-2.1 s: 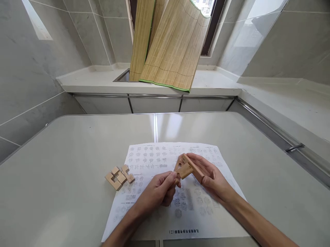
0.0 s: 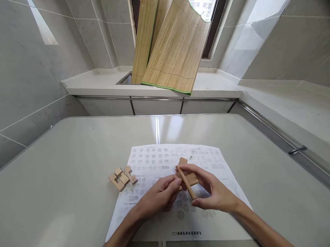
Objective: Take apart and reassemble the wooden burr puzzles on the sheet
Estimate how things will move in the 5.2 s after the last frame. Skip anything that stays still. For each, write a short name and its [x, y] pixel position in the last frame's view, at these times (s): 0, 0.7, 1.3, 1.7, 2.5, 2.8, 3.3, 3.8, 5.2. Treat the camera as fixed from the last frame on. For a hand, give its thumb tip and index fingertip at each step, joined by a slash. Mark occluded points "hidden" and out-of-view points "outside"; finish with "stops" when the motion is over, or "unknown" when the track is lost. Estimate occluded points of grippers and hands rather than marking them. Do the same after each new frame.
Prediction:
flat wooden slat with cross-shaped notch: [190, 180] [166, 162] [165, 162] [165, 162] [175, 168] [181, 179] [181, 180] [182, 178] [207, 149]
flat wooden slat with closed slot: [186, 183] [166, 160] [164, 159] [164, 158] [173, 165] [174, 169] [175, 172] [188, 177] [208, 150]
flat wooden slat with side opening: [183, 163] [180, 171] [191, 160] [196, 160] [194, 166] [190, 170] [188, 172] [177, 175] [205, 147]
left hand: [183, 178]/[181, 193] [168, 163]/[171, 168] [165, 163]/[171, 164] [165, 162]/[172, 163] [176, 171]/[183, 173] [182, 178]/[188, 186] [181, 179]/[186, 189] [183, 190]/[184, 198] [171, 168]/[177, 186]
right hand: [192, 207]/[181, 168] [178, 184]/[180, 158] [192, 169]/[192, 148] [198, 163]/[195, 148] [196, 166]/[187, 167] [194, 172]/[183, 173] [194, 171]/[183, 168] [188, 176]/[184, 182] [210, 151]/[210, 156]

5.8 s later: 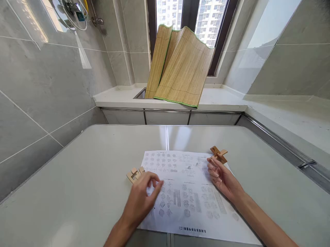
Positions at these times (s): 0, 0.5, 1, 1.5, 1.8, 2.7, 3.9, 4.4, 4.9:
light wooden block burr puzzle: [136, 175] [141, 176] [167, 170] [184, 178] [183, 179] [186, 177] [177, 165] [187, 178] [187, 181]
left hand: [163, 181]/[160, 185] [150, 180]/[142, 166] [174, 177]/[169, 159] [192, 195]/[185, 166] [184, 192]/[179, 170] [193, 192]/[188, 170] [184, 175]/[175, 158] [191, 195]/[188, 169] [191, 198]/[188, 172]
right hand: [212, 158]/[211, 161] [205, 166]/[204, 165] [201, 167]/[200, 167] [191, 183]/[194, 180] [190, 186]/[193, 184] [194, 180]/[191, 176] [189, 180]/[189, 178] [196, 180]/[197, 174] [194, 180]/[196, 176]

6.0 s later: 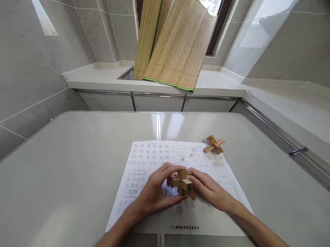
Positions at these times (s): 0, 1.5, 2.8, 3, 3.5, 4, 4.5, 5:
flat wooden slat with cross-shaped notch: [214, 145] [214, 145] [215, 142] [215, 142] [211, 141] [182, 171] [179, 178] [177, 179]
flat wooden slat with closed slot: [214, 145] [214, 145] [216, 142] [215, 143] [213, 143] [181, 177] [179, 185] [178, 185]
flat wooden slat with side opening: [214, 144] [214, 144] [214, 140] [214, 141] [213, 143] [176, 166] [176, 173] [173, 175]
light wooden block burr puzzle: [182, 183] [196, 142] stops
left hand: [185, 196]/[187, 171] [174, 174]/[176, 176] [174, 173]/[175, 176] [174, 174]/[175, 176] [175, 173]/[176, 175] [183, 204]/[176, 156] [190, 205]/[181, 162] [187, 201]/[177, 159]
right hand: [188, 176]/[186, 188] [190, 163]/[194, 167] [220, 143]/[220, 150] [219, 145]/[222, 152] [206, 151]/[201, 162] [185, 178]/[188, 191] [184, 181]/[186, 196] [193, 180]/[185, 179]

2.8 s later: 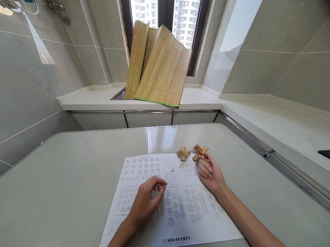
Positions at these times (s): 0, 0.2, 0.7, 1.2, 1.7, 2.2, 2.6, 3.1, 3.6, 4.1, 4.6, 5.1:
flat wooden slat with cross-shaped notch: [201, 153] [200, 153] [195, 153] [172, 183] [169, 190] [167, 191] [165, 194] [165, 194] [164, 187] [165, 186] [166, 177] [174, 172]
flat wooden slat with closed slot: [201, 153] [201, 154] [197, 154] [171, 189] [170, 197] [168, 197] [170, 199] [170, 199] [170, 190] [170, 189] [173, 178] [177, 175]
flat wooden slat with side opening: [200, 151] [199, 152] [197, 154] [166, 178] [166, 185] [164, 188] [169, 190] [170, 189] [174, 184] [172, 182] [169, 190] [151, 178]
left hand: [165, 186]/[167, 189] [165, 187]/[167, 190] [166, 186]/[167, 188] [171, 213]/[166, 169] [178, 214]/[170, 175] [177, 211]/[167, 172] [178, 216]/[168, 175] [179, 218]/[168, 179] [175, 208]/[168, 173] [173, 201]/[170, 179] [166, 189]/[168, 187] [150, 172]/[150, 171]
right hand: [205, 154]/[205, 160] [204, 155]/[207, 161] [191, 162]/[189, 173] [175, 190]/[178, 203] [174, 193]/[177, 208] [180, 190]/[175, 191] [178, 186]/[184, 203] [176, 188]/[182, 203] [177, 187]/[181, 201] [176, 185]/[181, 200] [177, 181]/[182, 195] [182, 175]/[178, 186]

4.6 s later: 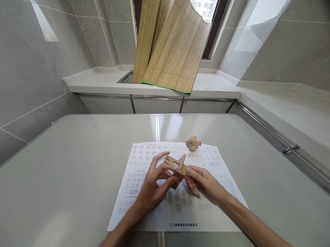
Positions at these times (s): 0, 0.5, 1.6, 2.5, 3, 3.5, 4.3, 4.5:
flat wooden slat with cross-shaped notch: [174, 164] [182, 160] [178, 176] [180, 175] [181, 176] [168, 163] [176, 170] [175, 175]
flat wooden slat with closed slot: [181, 165] [186, 162] [183, 176] [190, 180] [192, 182] [185, 175] [183, 177] [183, 178]
flat wooden slat with side opening: [178, 176] [159, 164] [134, 153] stops
left hand: [174, 175]/[177, 174] [159, 158]/[158, 157] [156, 160]/[157, 158] [171, 165]/[173, 174] [170, 166]/[170, 175] [164, 163]/[162, 166] [173, 179]/[172, 179] [175, 184]/[174, 176]
right hand: [186, 169]/[190, 183] [192, 163]/[187, 174] [191, 174]/[185, 170] [192, 177]/[186, 167] [192, 178]/[187, 169] [185, 170]/[186, 160] [187, 172]/[185, 167] [186, 173]/[184, 167]

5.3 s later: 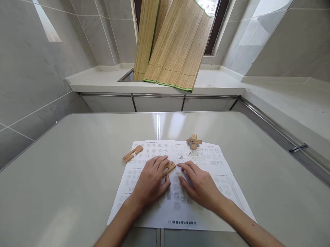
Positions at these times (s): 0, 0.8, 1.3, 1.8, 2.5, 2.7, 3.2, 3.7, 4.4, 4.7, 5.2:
flat wooden slat with closed slot: [169, 167] [146, 156] [144, 156] [141, 155] stops
light wooden block burr puzzle: [194, 141] [194, 141] [194, 141] [194, 141] [194, 141] [194, 141] [194, 141] [167, 165] [175, 182] [175, 184] [171, 182]
left hand: [165, 176]/[173, 163] [148, 157]/[143, 146] [153, 160]/[154, 150] [173, 182]/[172, 188] [172, 182]/[172, 187] [173, 182]/[173, 186] [172, 181]/[173, 184] [177, 175]/[166, 153] [182, 196]/[177, 162] [182, 201]/[180, 172] [182, 196]/[178, 173]
right hand: [182, 177]/[177, 167] [184, 176]/[178, 167] [184, 175]/[179, 169] [194, 155]/[192, 159] [200, 153]/[196, 151] [201, 154]/[194, 149] [202, 153]/[194, 146] [186, 184]/[170, 172] [183, 177]/[184, 185] [181, 181]/[182, 186] [180, 183]/[178, 183]

